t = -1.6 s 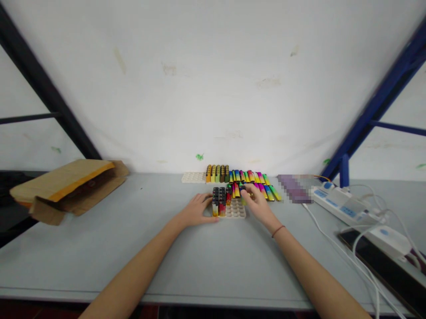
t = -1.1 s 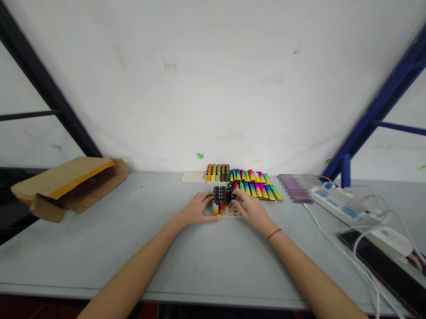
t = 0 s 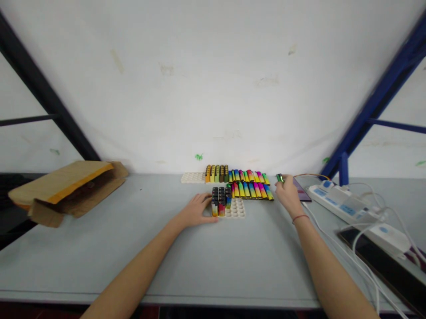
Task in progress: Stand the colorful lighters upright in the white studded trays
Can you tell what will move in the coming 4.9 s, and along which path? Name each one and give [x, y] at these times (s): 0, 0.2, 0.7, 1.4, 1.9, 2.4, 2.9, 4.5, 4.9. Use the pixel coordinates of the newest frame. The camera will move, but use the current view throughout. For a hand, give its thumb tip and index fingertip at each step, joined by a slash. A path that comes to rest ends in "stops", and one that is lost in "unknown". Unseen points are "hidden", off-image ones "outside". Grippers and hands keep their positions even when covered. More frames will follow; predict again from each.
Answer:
green gradient lighter: [280, 179] [271, 180] [262, 192] [260, 194] [260, 194] [247, 193] [230, 205] stops
blue gradient lighter: [268, 192] [268, 192] [268, 192] [268, 192] [268, 192] [268, 192] [268, 192] [272, 186] [270, 179]
right hand: [279, 183]/[279, 177] [267, 178]/[266, 179] [264, 179]/[261, 196] [259, 185]/[258, 198] [259, 184]/[259, 198] [242, 189]/[240, 187] [233, 203]/[229, 198] [273, 189]/[273, 191] [265, 179]/[268, 185]

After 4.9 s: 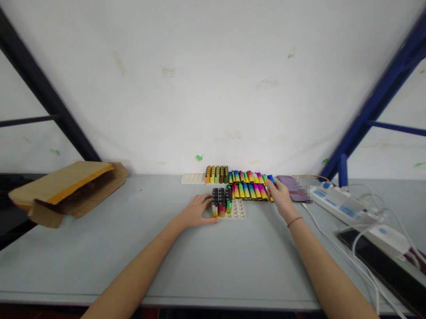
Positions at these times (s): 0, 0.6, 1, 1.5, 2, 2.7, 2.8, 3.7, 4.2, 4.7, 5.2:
blue gradient lighter: [271, 180] [266, 191] [266, 192] [267, 193] [263, 195] [232, 208] [232, 209] [230, 209] stops
right hand: [266, 180]/[268, 186] [267, 179]/[265, 195] [268, 181]/[265, 195] [270, 183]/[268, 195] [264, 187]/[262, 199] [234, 208]/[233, 206] [233, 208]/[231, 205] [232, 207]/[228, 202] [271, 188]/[269, 187] [271, 192]/[272, 194] [269, 177]/[265, 192]

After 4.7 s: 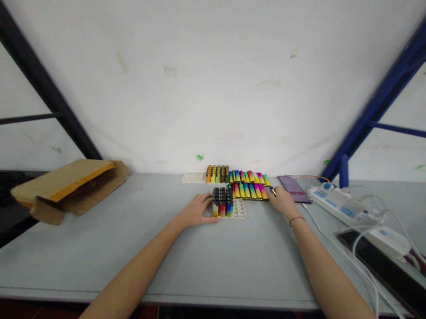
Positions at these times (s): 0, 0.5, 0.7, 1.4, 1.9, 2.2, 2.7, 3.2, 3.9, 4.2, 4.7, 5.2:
orange-yellow gradient lighter: [273, 191] [268, 189] [262, 193] [257, 196] [257, 196] [259, 196] [260, 196] [250, 195] [236, 194] stops
magenta gradient lighter: [263, 192] [263, 192] [263, 192] [263, 192] [263, 192] [263, 192] [263, 192] [263, 192] [263, 192] [263, 192] [268, 192] [270, 184]
right hand: [271, 192]/[272, 194] [269, 177]/[265, 192] [262, 180]/[261, 196] [259, 186]/[255, 198] [260, 186]/[257, 200] stops

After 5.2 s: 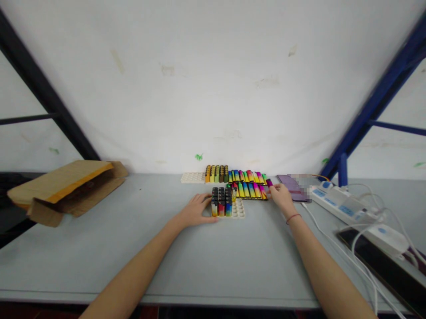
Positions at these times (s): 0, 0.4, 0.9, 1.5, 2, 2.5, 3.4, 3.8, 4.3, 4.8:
magenta gradient lighter: [270, 183] [265, 182] [263, 191] [261, 192] [264, 192] [241, 192] [234, 198] stops
purple gradient lighter: [263, 192] [263, 192] hidden hidden hidden hidden hidden [265, 192] [261, 184] [255, 188]
right hand: [270, 188]/[270, 189] [259, 180]/[261, 189] [264, 182]/[262, 194] [261, 186]/[260, 195] [265, 183]/[263, 194] [242, 190]/[239, 189] [255, 190]/[249, 185] [267, 194]/[268, 194] [256, 183]/[256, 189] [251, 185]/[253, 197]

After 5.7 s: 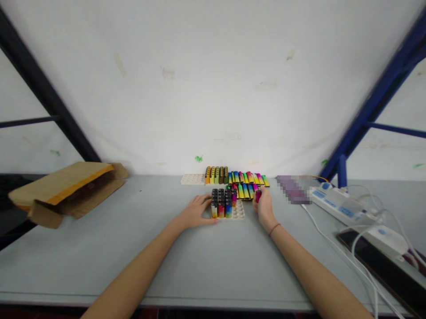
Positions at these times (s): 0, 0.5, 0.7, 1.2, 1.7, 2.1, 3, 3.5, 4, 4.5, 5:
purple gradient lighter: hidden hidden hidden [247, 195] [237, 199] [235, 202] stops
magenta gradient lighter: hidden hidden hidden hidden hidden hidden [262, 189] [268, 181] [268, 186] [267, 192] [267, 192]

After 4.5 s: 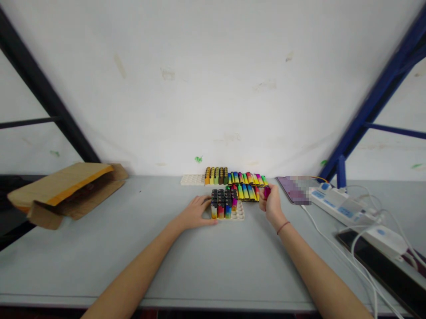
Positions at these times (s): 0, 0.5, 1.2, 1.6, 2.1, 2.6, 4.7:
magenta gradient lighter: [267, 192] [267, 193] [245, 195] [238, 205] [235, 207] stops
right hand: [269, 181]/[266, 196] [270, 182]/[266, 195] [243, 193]/[242, 193] [238, 203]/[239, 197] [237, 203]/[233, 199] [246, 192]/[240, 188] unknown

